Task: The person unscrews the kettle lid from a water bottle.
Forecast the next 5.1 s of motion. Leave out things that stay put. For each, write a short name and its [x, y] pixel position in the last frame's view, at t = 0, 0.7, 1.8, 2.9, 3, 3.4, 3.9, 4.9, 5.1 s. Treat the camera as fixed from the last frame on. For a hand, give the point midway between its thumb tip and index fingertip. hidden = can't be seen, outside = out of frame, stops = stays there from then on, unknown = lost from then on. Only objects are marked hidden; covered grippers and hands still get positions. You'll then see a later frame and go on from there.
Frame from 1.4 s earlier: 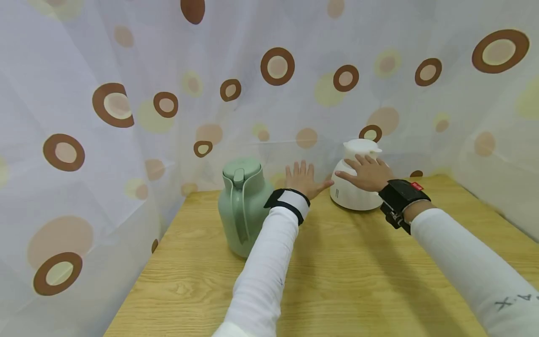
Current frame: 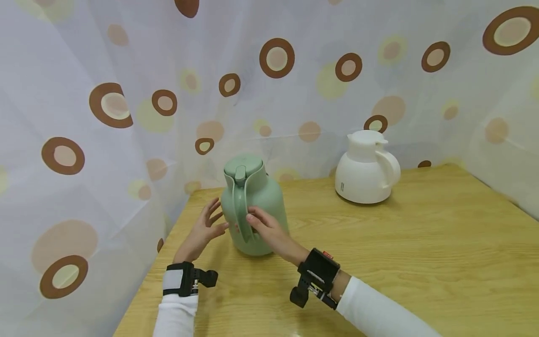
green thermos kettle: [254, 210] [258, 210] [282, 224] [298, 226] stops
green kettle lid with grey stopper: [243, 168] [248, 167] [275, 178] [291, 179] stops
left hand: [232, 207] [239, 210] [261, 224] [276, 226] unknown
right hand: [251, 212] [258, 213] [290, 232] [303, 242] [303, 242] [304, 242] [306, 243] stops

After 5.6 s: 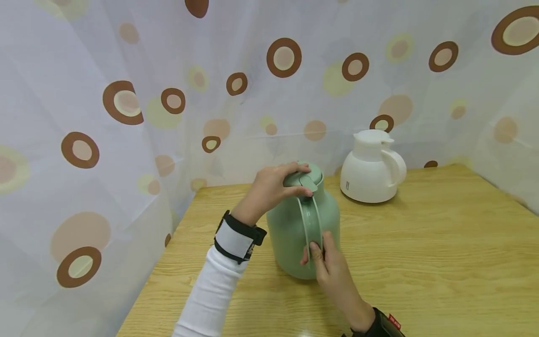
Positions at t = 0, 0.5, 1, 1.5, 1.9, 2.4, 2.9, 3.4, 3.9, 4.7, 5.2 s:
left hand: [315, 182] [320, 182] [321, 185] [313, 180] [315, 179] [318, 178] [322, 174] [308, 178] [312, 179] [310, 176] [307, 179]

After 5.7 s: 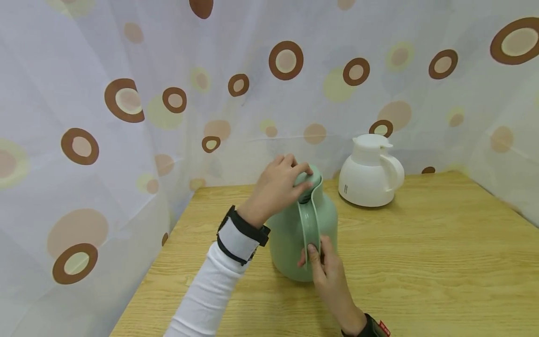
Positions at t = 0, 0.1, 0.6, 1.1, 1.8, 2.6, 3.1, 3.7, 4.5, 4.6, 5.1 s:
left hand: [317, 180] [318, 179] [310, 176] [305, 182] [318, 179] [309, 182] [310, 175] [295, 180] [307, 182] [308, 182] [315, 181]

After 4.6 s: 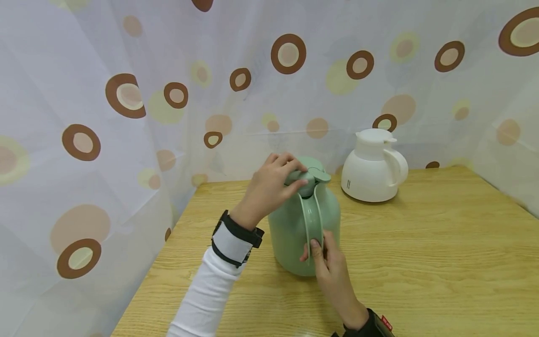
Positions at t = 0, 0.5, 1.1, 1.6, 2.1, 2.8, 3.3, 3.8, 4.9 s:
left hand: [311, 178] [318, 177] [308, 176] [317, 176] [321, 173] [312, 175] [321, 173] [304, 176] [319, 174]

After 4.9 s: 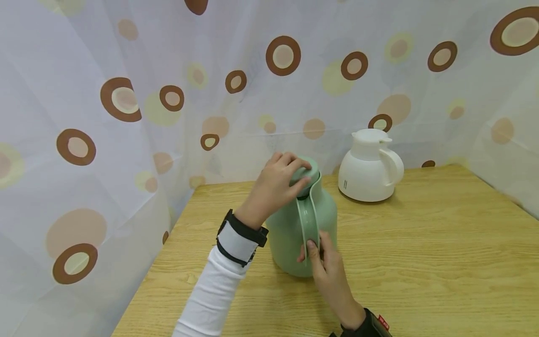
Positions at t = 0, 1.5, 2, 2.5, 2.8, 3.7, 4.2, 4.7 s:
left hand: [314, 175] [313, 178] [299, 177] [306, 177] [311, 177] [291, 174] [291, 174] [296, 175]

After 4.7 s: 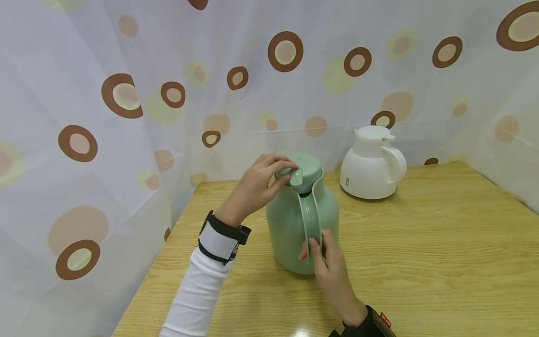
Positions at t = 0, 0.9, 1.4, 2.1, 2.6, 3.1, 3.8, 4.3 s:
green thermos kettle: [302, 219] [303, 219] [303, 218] [303, 219] [302, 217] [298, 212] [297, 207] [296, 203]
green kettle lid with grey stopper: [300, 168] [301, 169] [303, 170] [304, 170] [297, 157] [264, 146] [235, 177] [233, 203]
left hand: [298, 173] [314, 174] [323, 171] [332, 174] [322, 153] [262, 125] [224, 170] [225, 200]
right hand: [313, 236] [313, 236] [313, 236] [314, 236] [313, 234] [308, 227] [306, 220] [303, 215]

